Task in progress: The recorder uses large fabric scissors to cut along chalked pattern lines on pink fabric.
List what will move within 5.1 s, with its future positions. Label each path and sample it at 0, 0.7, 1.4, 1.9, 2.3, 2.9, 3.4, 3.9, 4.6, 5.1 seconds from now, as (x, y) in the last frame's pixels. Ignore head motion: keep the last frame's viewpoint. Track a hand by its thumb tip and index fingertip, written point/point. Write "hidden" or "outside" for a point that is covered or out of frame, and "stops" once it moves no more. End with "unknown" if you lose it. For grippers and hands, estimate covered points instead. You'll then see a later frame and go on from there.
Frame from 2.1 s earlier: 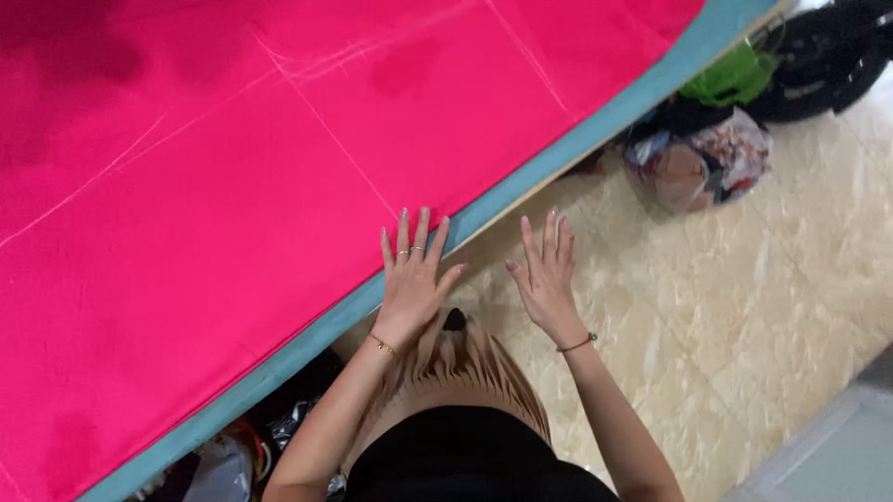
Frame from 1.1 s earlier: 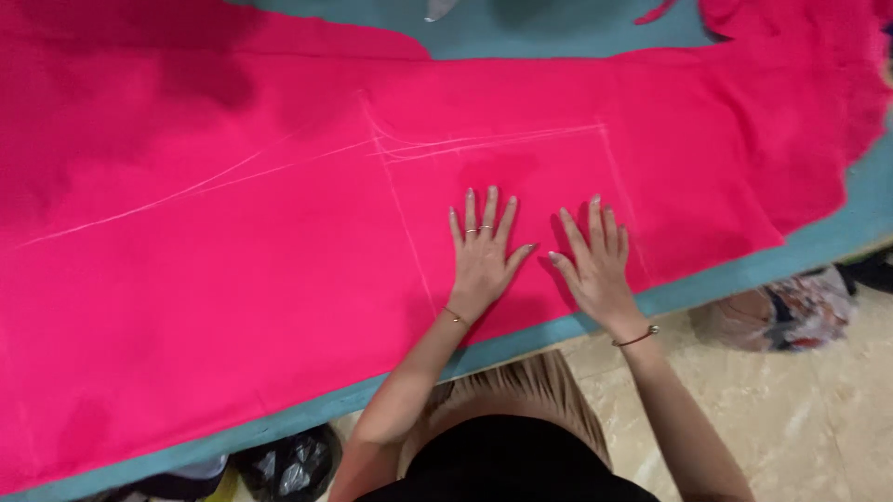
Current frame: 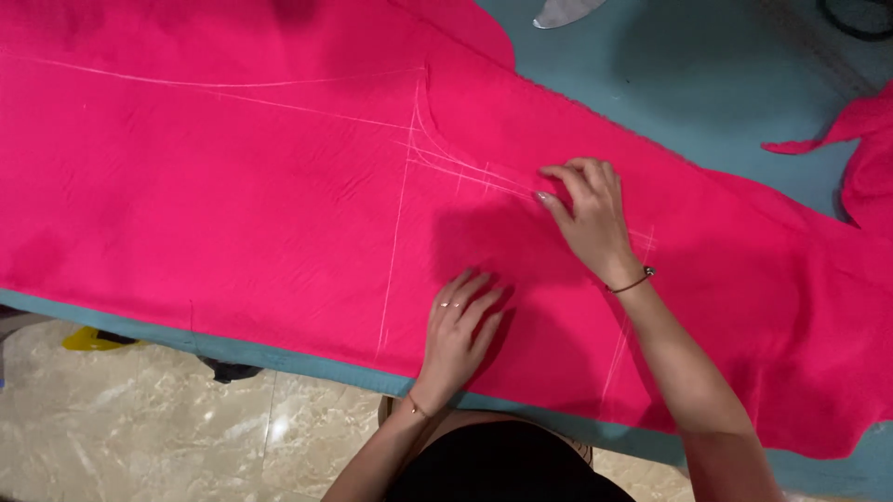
left hand: (500, 313)/(501, 286) (456, 223)/(451, 200) (437, 128)/(434, 104) (413, 93)/(409, 70) (394, 86)/(389, 59) (304, 327)/(303, 313) (316, 335)/(323, 311) (280, 324)/(284, 303) (168, 308)/(172, 292) (120, 289)/(90, 296)
right hand: (540, 196)/(546, 172) (499, 212)/(502, 179) (515, 233)/(517, 200) (518, 244)/(524, 213) (518, 245)/(524, 213) (483, 263)/(479, 233) (413, 298)/(403, 267) (396, 301)/(390, 269) (387, 293)/(383, 262) (390, 293)/(384, 264)

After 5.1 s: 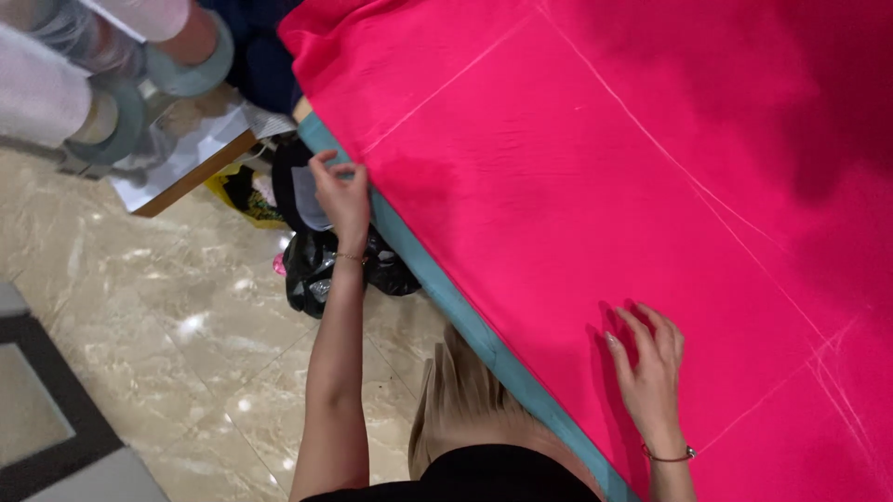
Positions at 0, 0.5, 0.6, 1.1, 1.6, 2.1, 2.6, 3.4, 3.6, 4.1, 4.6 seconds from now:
left hand: (362, 164)/(335, 152) (446, 122)/(440, 103) (470, 85)/(465, 60) (625, 244)/(645, 189) (688, 400)/(727, 353) outside outside (860, 498)/(890, 441) (859, 498)/(892, 441) (845, 500)/(891, 454) outside
right hand: (610, 336)/(623, 309) (602, 327)/(617, 298) (606, 330)/(621, 301) (624, 338)/(643, 311) (714, 418)/(747, 401) outside outside outside outside outside outside

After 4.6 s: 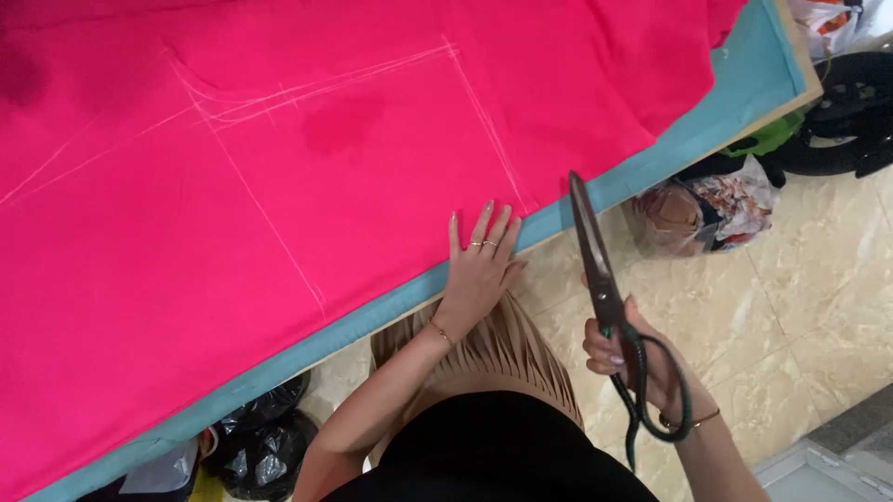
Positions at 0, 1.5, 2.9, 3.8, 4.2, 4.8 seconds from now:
large black fabric scissors: (608, 307) (562, 307) (545, 262) (538, 217) (538, 217) (526, 177)
left hand: (525, 263)/(514, 217) (508, 257)/(515, 239) (512, 255)/(518, 237) (518, 248)/(522, 232) stops
right hand: (634, 296)/(582, 280) (572, 346)/(565, 307) (550, 288)/(538, 270) (540, 234)/(531, 250) (541, 231)/(534, 245) (528, 184)/(521, 211)

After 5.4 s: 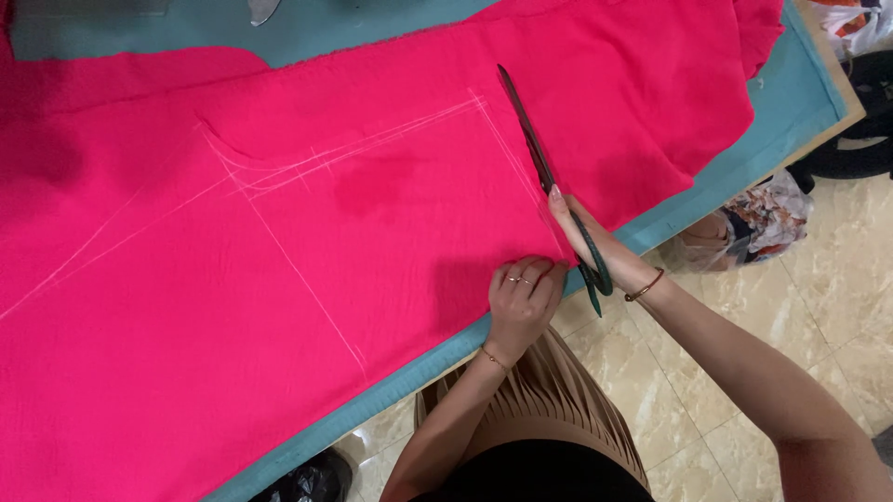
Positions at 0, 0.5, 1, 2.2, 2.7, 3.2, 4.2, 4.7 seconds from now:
large black fabric scissors: (548, 184) (550, 186) (546, 181) (472, 68) (468, 66) (456, 63) (376, 86) (354, 88)
left hand: (559, 273)/(560, 265) (561, 273)/(562, 264) (549, 271)/(550, 260) (446, 153)/(378, 128) (451, 146)/(385, 130) (452, 145)/(386, 135) (438, 140)/(375, 125) (434, 141)/(370, 121)
right hand: (555, 195)/(543, 215) (553, 195)/(550, 219) (555, 186)/(543, 212) (498, 61)/(478, 71) (498, 68)/(473, 70) (479, 67)/(462, 76) (391, 88)/(401, 94) (361, 87)/(398, 95)

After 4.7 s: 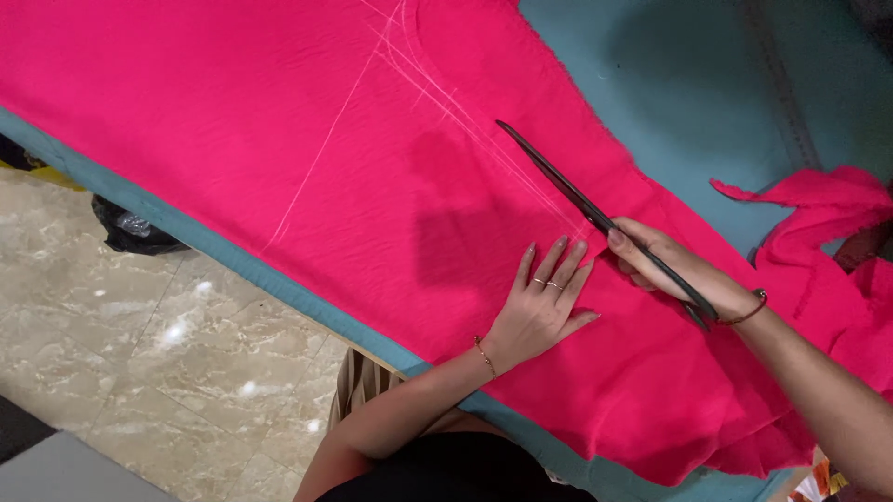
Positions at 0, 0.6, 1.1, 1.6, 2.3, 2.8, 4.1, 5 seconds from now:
large black fabric scissors: (603, 223) (576, 191) (558, 167) (551, 160) (569, 203) (562, 227) (519, 259) (501, 245)
left hand: (596, 317)/(588, 259) (597, 316)/(589, 262) (600, 317)/(594, 261) (597, 317)/(596, 264) (452, 70)/(460, 49) (468, 80)/(479, 63) (494, 137)/(514, 107) (496, 148)/(522, 113)
right hand: (611, 236)/(612, 259) (584, 206)/(583, 207) (566, 186)/(570, 199) (557, 173)/(568, 197) (578, 215)/(573, 233) (564, 248)/(559, 263) (513, 281)/(499, 296) (497, 258)/(473, 271)

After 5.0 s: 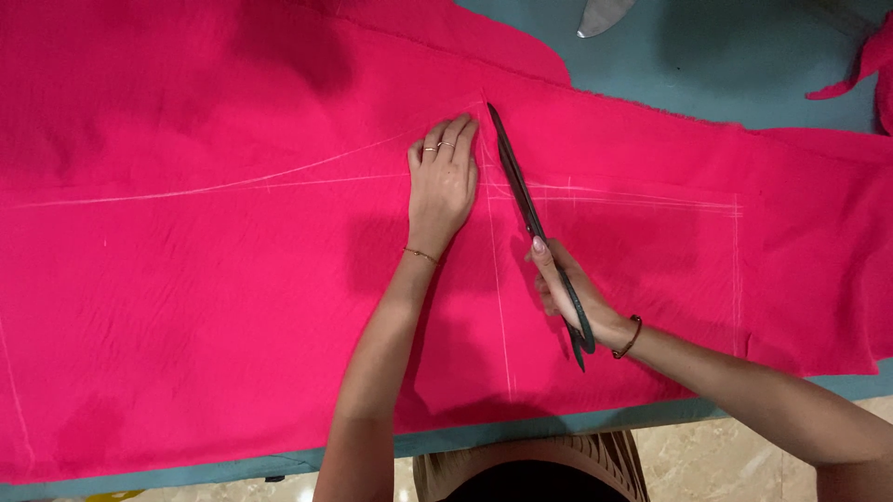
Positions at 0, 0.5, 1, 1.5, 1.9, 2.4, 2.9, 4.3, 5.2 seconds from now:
large black fabric scissors: (536, 230) (521, 218) (522, 214) (540, 203) (578, 116) (555, 44) (551, 38) (512, 42) (453, 55)
left hand: (472, 161)/(471, 121) (469, 164)/(467, 122) (472, 163)/(470, 122) (472, 153)/(459, 119) (486, 156)/(448, 118) (489, 170)/(444, 122) (502, 169)/(455, 114) (510, 161)/(460, 103) (508, 158)/(457, 101)
right hand: (539, 244)/(529, 266) (524, 230)/(513, 254) (525, 227)/(513, 252) (557, 210)/(532, 243) (599, 121)/(619, 159) (567, 47)/(582, 64) (571, 44)/(544, 45) (514, 55)/(520, 65) (452, 67)/(475, 80)

